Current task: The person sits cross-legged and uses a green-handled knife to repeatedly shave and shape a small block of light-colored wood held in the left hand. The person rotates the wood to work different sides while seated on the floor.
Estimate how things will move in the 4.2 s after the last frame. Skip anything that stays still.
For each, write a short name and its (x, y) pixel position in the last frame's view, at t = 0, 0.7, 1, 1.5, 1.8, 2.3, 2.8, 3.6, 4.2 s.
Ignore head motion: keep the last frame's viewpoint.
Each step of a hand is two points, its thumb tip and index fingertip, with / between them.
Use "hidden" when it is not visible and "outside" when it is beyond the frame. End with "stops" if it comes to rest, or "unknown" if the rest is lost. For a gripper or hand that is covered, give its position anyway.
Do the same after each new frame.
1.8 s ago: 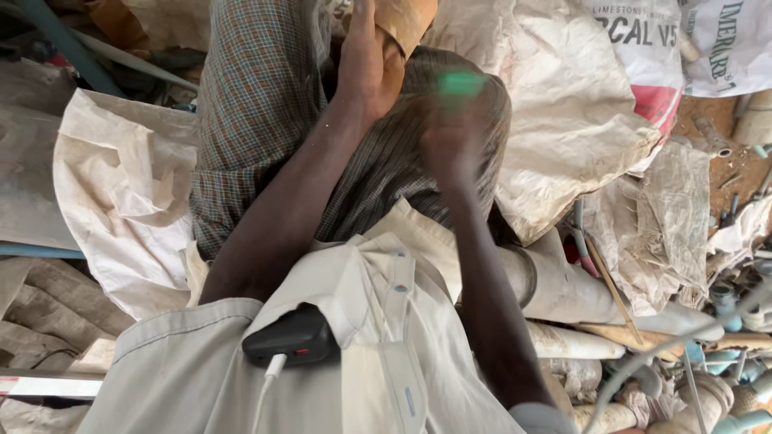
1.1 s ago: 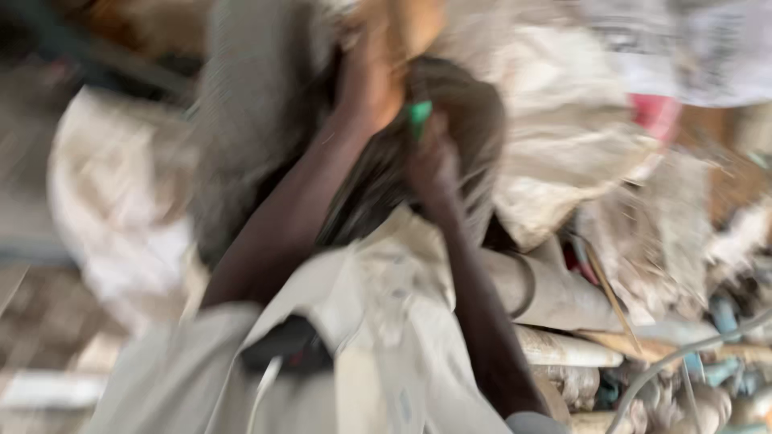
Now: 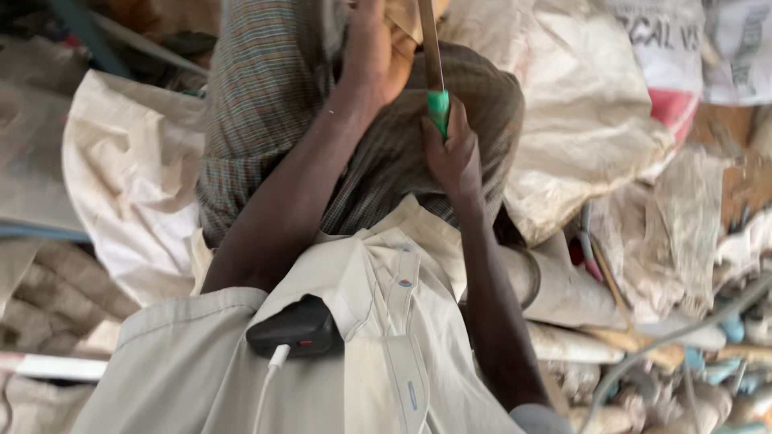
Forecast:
green-handled knife: (434, 75) (493, 58) (424, 83) (418, 72) (520, 45) (474, 59) (455, 65) (466, 71) (443, 67)
hollow tan wood-colored ring piece: (408, 18) (396, 20) (375, 21) (380, 12) (403, 18) (393, 26) (399, 29) (432, 51) (410, 49)
left hand: (340, 7)/(366, 17) (373, 6)/outside (387, 10)/outside (393, 23)/outside (383, 20)/(397, 0) outside outside (406, 23)/(422, 16) (387, 28)/(408, 16)
right hand: (423, 122)/(436, 99) (481, 97)/(479, 89) (425, 116)/(441, 94) (428, 112)/(443, 87) (491, 85)/(483, 73) (470, 101)/(472, 80) (456, 109)/(466, 82) (465, 93)/(470, 77) (441, 93)/(446, 87)

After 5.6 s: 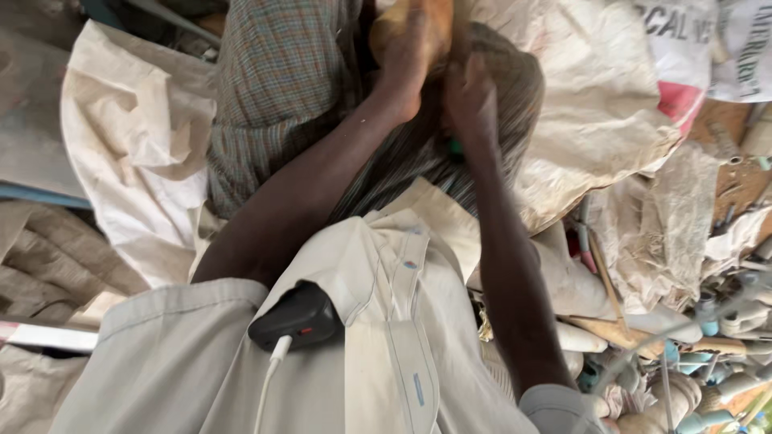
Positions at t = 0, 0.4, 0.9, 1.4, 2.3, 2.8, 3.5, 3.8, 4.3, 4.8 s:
green-handled knife: (460, 42) (423, 51) (450, 35) (459, 43) (458, 35) (413, 47) (449, 34) (446, 31) (435, 35) (430, 39)
hollow tan wood-colored ring piece: (413, 30) (390, 30) (404, 25) (415, 28) (414, 32) (390, 30) (407, 37) (401, 32) (406, 26) (392, 34)
left hand: (398, 24)/(388, 21) (404, 24)/(412, 13) (407, 28)/(398, 14) (414, 24)/(417, 17) (397, 17)/(394, 21) (393, 6)/(405, 4) (394, 17)/(384, 29) (403, 25)/(393, 18) (404, 20)/(391, 22) (400, 15)/(396, 7)
right hand: (437, 67)/(438, 67) (438, 75)/(441, 71) (442, 70)/(439, 74) (454, 63)/(463, 50) (434, 61)/(442, 58) (432, 60)/(440, 57) (432, 59)/(433, 50) (433, 56)/(439, 62) (430, 53)/(440, 50) (438, 56)/(443, 55)

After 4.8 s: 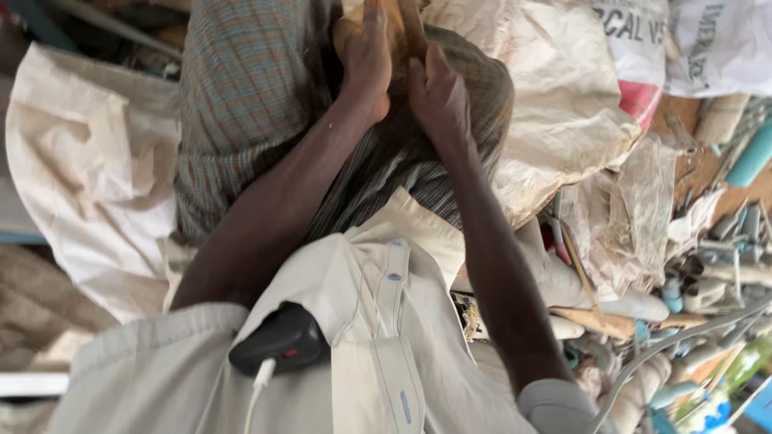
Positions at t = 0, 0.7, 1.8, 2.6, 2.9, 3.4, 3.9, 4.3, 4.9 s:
green-handled knife: (415, 39) (400, 49) (441, 32) (456, 52) (470, 49) (446, 45) (540, 115) (554, 372) hidden
hollow tan wood-colored ring piece: (376, 34) (385, 28) (398, 25) (406, 21) outside outside outside outside outside
left hand: (384, 14)/(380, 6) (374, 16)/(376, 10) outside/(355, 0) outside outside outside outside outside outside
right hand: (424, 56)/(429, 55) (409, 61)/(417, 58) (433, 55)/(432, 52) (436, 66)/(437, 52) (441, 70)/(438, 63) (425, 57)/(430, 49) (553, 114)/(529, 117) (577, 248)/(563, 243) (553, 305)/(542, 300)

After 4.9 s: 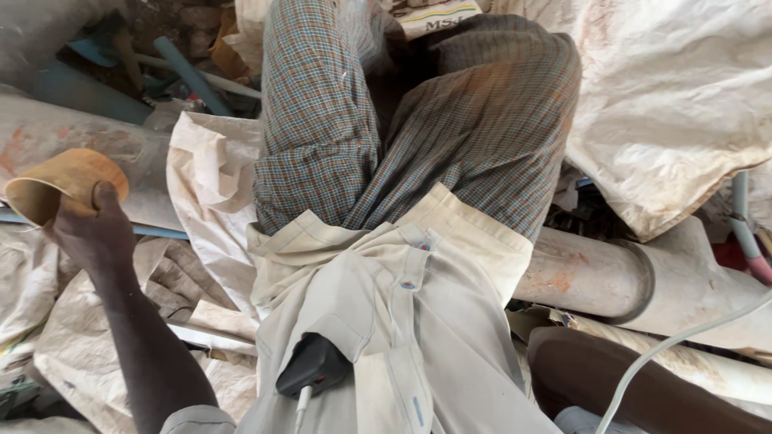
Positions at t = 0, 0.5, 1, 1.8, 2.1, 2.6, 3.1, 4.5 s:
green-handled knife: hidden hidden (699, 429) (520, 98) (518, 91) (487, 86) (446, 86) (483, 66)
hollow tan wood-colored ring piece: (70, 184) (71, 197) (137, 63) (462, 81) (455, 84) (440, 71) (433, 67) (453, 61)
left hand: (102, 199)/(91, 190) (103, 200)/(95, 196) (124, 96)/(123, 87) (430, 50)/(457, 43) (433, 70)/(461, 63) (405, 51)/(439, 38) (402, 46)/(448, 34) (413, 46)/(431, 37)
right hand: (752, 353)/(733, 343) (718, 311)/(704, 302) (664, 264)/(657, 254) (492, 104)/(500, 88) (495, 97)/(502, 81) (478, 104)/(480, 81) (454, 104)/(454, 103) (468, 95)/(468, 106)

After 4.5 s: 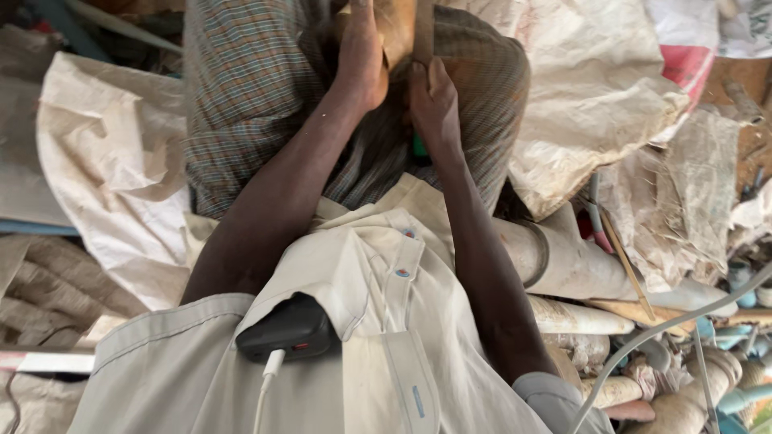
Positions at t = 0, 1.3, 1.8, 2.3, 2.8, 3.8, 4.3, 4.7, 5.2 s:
green-handled knife: (423, 42) (422, 61) (440, 49) (390, 60) (418, 48) (444, 58) (464, 63) (462, 58) (415, 57)
hollow tan wood-colored ring piece: (388, 29) (380, 29) (389, 30) (389, 24) (370, 22) (382, 43) (401, 59) (398, 52) (371, 42)
left hand: (356, 1)/outside (412, 38)/(399, 71) (420, 55)/(398, 79) outside outside outside/(362, 3) (394, 26)/(371, 16) (390, 27)/(371, 16) (350, 5)/(340, 6)
right hand: (406, 70)/(403, 81) (423, 85)/(421, 71) (430, 73)/(423, 90) (394, 78)/(392, 88) (403, 75)/(398, 88) (429, 67)/(437, 46) (453, 66)/(443, 64) (453, 66)/(447, 52) (406, 73)/(405, 56)

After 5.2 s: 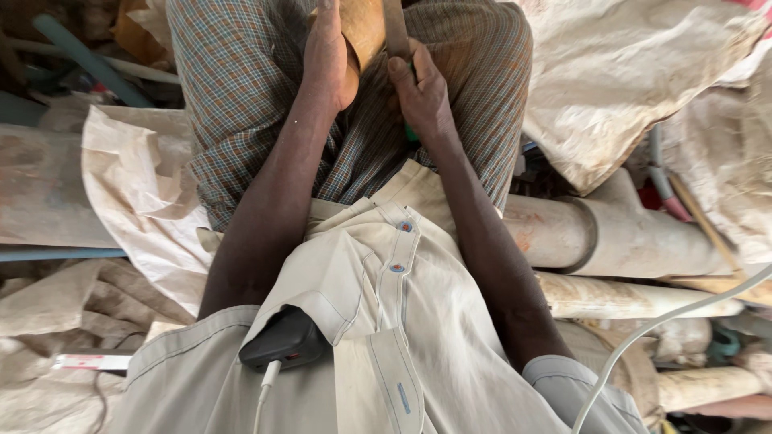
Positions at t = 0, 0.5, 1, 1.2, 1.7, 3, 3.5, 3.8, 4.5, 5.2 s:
green-handled knife: (397, 39) (379, 50) (400, 28) (384, 39) (371, 52) (374, 49) (404, 49) (409, 41) (380, 54) (414, 42)
hollow tan wood-colored ring piece: (359, 33) (351, 23) (362, 17) (370, 16) (351, 21) (364, 17) (375, 19) (363, 16) (362, 17) (379, 18)
left hand: (324, 1)/(327, 4) (331, 0)/outside outside outside outside outside (345, 9)/outside outside (341, 2)/outside (352, 18)/outside
right hand: (388, 58)/(389, 40) (392, 72)/(395, 51) (401, 73)/(417, 52) (379, 58)/(388, 30) (379, 69)/(385, 43) (377, 68)/(385, 41) (403, 53)/(410, 36) (399, 62)/(415, 35) (375, 77)/(376, 61) (411, 56)/(426, 37)

